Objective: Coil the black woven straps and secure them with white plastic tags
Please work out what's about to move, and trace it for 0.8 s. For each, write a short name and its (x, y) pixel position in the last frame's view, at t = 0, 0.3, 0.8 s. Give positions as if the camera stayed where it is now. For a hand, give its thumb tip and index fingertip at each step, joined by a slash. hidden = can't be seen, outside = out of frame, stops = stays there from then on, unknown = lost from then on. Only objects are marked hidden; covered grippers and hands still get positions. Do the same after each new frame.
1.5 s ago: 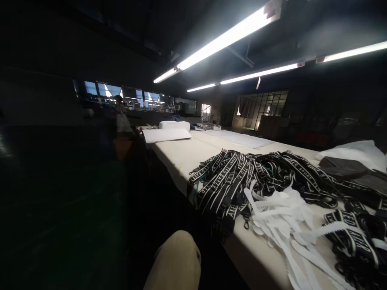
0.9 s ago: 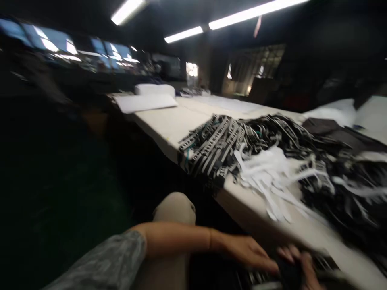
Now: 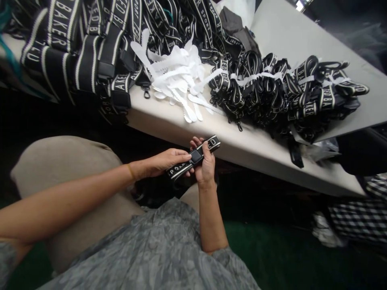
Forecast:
black woven lettered strap: (193, 158) (188, 161) (187, 165)
right hand: (205, 142)/(201, 140) (198, 145)/(190, 146) (199, 150)/(192, 145)

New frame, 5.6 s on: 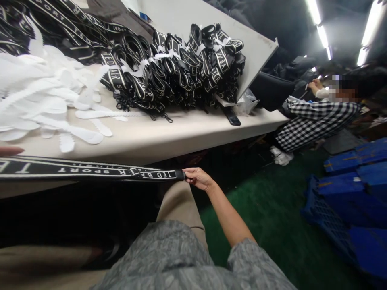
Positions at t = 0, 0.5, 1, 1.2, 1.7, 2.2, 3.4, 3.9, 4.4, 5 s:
black woven lettered strap: (91, 170) (143, 188) (107, 222) (92, 236) (121, 206) (106, 190) (117, 214) (112, 209) (127, 195) (134, 185)
right hand: (185, 174)/(182, 171) (205, 158)/(200, 155) (145, 163)/(142, 162) (165, 145)/(162, 143) (184, 147)/(183, 142) (146, 187)/(147, 184) (125, 194)/(127, 193) (107, 206)/(114, 188) (123, 193)/(123, 189) (136, 178)/(136, 176)

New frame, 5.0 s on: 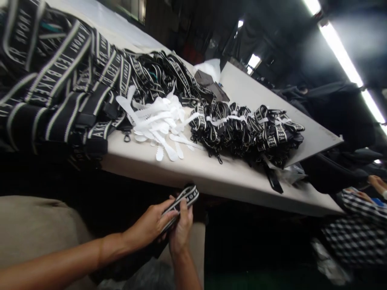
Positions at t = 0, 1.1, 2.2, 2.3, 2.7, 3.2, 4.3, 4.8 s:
black woven lettered strap: (178, 206) (172, 177) (173, 184) (172, 184) (172, 189) (174, 191) hidden (159, 280)
white plastic tag: (183, 140) (184, 140) (169, 165) (164, 169) (166, 176) (170, 179) hidden (175, 262)
left hand: (179, 212)/(180, 208) (164, 182)/(175, 174) (168, 189)/(176, 180) (168, 188)/(175, 183) (171, 195)/(174, 194) (170, 191)/(172, 194) unknown
right hand: (184, 201)/(180, 197) (189, 145)/(187, 144) (181, 179)/(184, 186) (178, 185)/(179, 193) (178, 200)/(173, 200) (172, 196)/(167, 203) unknown

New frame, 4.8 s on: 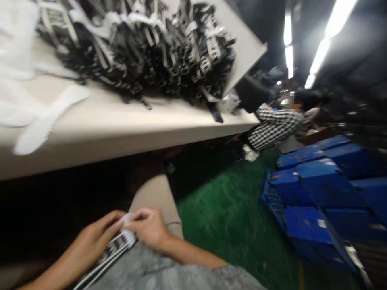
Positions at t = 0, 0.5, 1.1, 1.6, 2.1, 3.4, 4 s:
black woven lettered strap: (112, 254) (103, 265) (105, 266) (104, 268) (99, 271) (84, 284) (81, 273)
white plastic tag: (128, 229) (129, 232) (125, 240) (126, 240) (127, 237) (114, 241) (111, 236)
right hand: (119, 230)/(127, 229) (125, 225)/(132, 226) (121, 232)/(126, 226) (124, 231)/(121, 233) (120, 229)/(122, 232) (111, 250)/(112, 259) (107, 248)/(103, 258)

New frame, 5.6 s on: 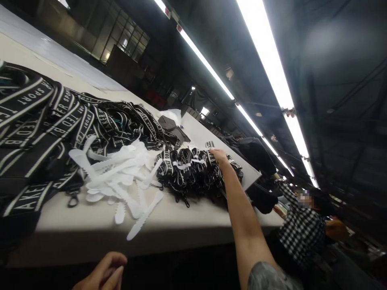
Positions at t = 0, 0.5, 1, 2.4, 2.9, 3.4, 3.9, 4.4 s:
black woven lettered strap: (210, 150) (196, 162) stops
black woven lettered strap: hidden hidden outside hidden hidden (127, 273) (118, 279) outside
right hand: (208, 149)/(208, 153) (161, 152)/(158, 149) outside/(38, 137) unknown

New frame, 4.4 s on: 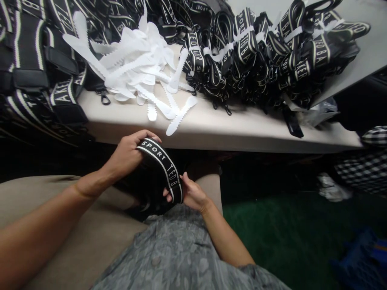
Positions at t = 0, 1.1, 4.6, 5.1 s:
right hand: (183, 173)/(167, 184) (179, 175)/(181, 177) unknown

